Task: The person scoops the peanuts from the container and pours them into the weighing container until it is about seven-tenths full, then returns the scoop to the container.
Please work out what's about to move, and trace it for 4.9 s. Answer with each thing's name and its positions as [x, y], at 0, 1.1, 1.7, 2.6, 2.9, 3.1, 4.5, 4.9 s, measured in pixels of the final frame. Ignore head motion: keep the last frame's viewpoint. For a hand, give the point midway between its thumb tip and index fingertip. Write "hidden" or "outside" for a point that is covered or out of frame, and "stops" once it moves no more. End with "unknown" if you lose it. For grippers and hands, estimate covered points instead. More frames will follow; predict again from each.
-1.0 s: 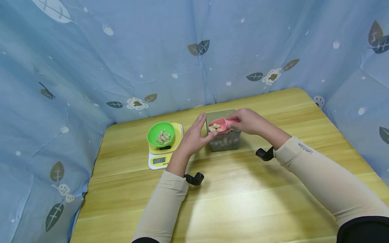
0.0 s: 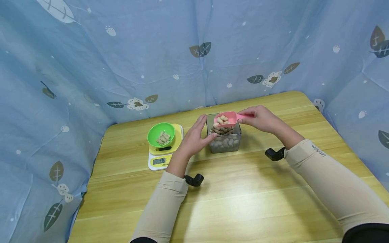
pink plastic scoop: [227, 119] [199, 112] [172, 119] [167, 130] [169, 126] [171, 124] [226, 121] [219, 127]
scoopful of peanuts: [221, 120] [196, 113] [169, 121] [162, 136] hidden hidden hidden hidden
right hand: [236, 118] [207, 111] [178, 119] [173, 125] [174, 122] [174, 123] [231, 115] [224, 123]

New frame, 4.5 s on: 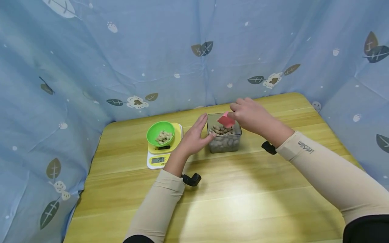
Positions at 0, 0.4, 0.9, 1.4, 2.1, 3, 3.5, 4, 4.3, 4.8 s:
pink plastic scoop: [227, 121] [220, 127] [221, 127] [221, 124] [226, 122] [203, 111] [176, 116] [167, 120] [166, 124] [165, 125]
scoopful of peanuts: hidden hidden [218, 130] [218, 127] [222, 124] [199, 113] [172, 118] [164, 122] [164, 126] [160, 131]
right hand: [232, 115] [224, 123] [226, 127] [228, 121] [234, 118] [212, 109] [183, 115] [171, 120] stops

